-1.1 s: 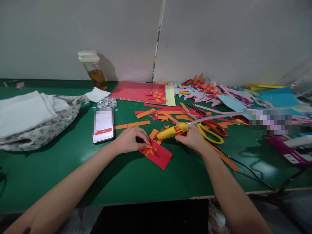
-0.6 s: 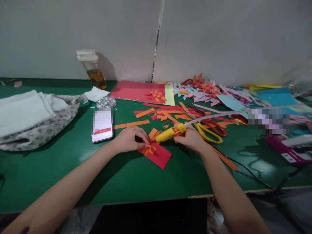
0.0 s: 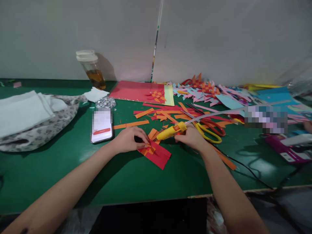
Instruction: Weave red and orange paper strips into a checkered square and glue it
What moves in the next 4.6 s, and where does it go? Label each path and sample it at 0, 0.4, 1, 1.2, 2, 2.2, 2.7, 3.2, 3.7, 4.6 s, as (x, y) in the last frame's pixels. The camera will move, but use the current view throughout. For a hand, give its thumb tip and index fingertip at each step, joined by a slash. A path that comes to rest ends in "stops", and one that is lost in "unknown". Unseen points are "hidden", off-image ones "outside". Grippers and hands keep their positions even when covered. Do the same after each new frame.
yellow hot glue gun: (174, 131) (184, 118) (185, 116) (181, 116) (166, 120) (165, 121) (165, 121) (166, 120) (186, 112) (185, 112)
red and orange woven paper piece: (154, 150) (154, 150) (154, 150) (154, 150) (155, 150) (155, 150) (156, 150) (156, 150) (157, 151) (153, 143)
left hand: (148, 146)/(149, 145) (149, 142)/(149, 134) (152, 142)/(149, 138) (152, 142)/(150, 139) (153, 142)/(153, 141) (153, 143)/(153, 142) (151, 145)/(155, 142) (149, 146)/(156, 144) (159, 158)/(157, 146) (154, 146)/(155, 139)
right hand: (176, 136)/(177, 135) (183, 124)/(182, 125) (180, 122)/(180, 122) (177, 120)/(179, 118) (160, 128)/(170, 113) (159, 128)/(169, 113) (160, 128)/(170, 113) (165, 125)/(171, 115) (183, 114)/(179, 117) (181, 114)/(179, 117)

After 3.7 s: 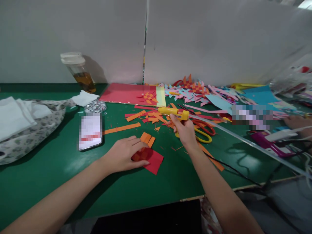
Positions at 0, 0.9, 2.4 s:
yellow hot glue gun: (175, 113) (173, 114) (165, 131)
red and orange woven paper piece: (147, 155) (143, 147) (144, 146)
left hand: (148, 162)/(147, 149) (144, 150)/(145, 143) (140, 140)/(142, 138)
right hand: (172, 115)/(169, 119) (169, 115)/(168, 118) (166, 137)/(169, 134)

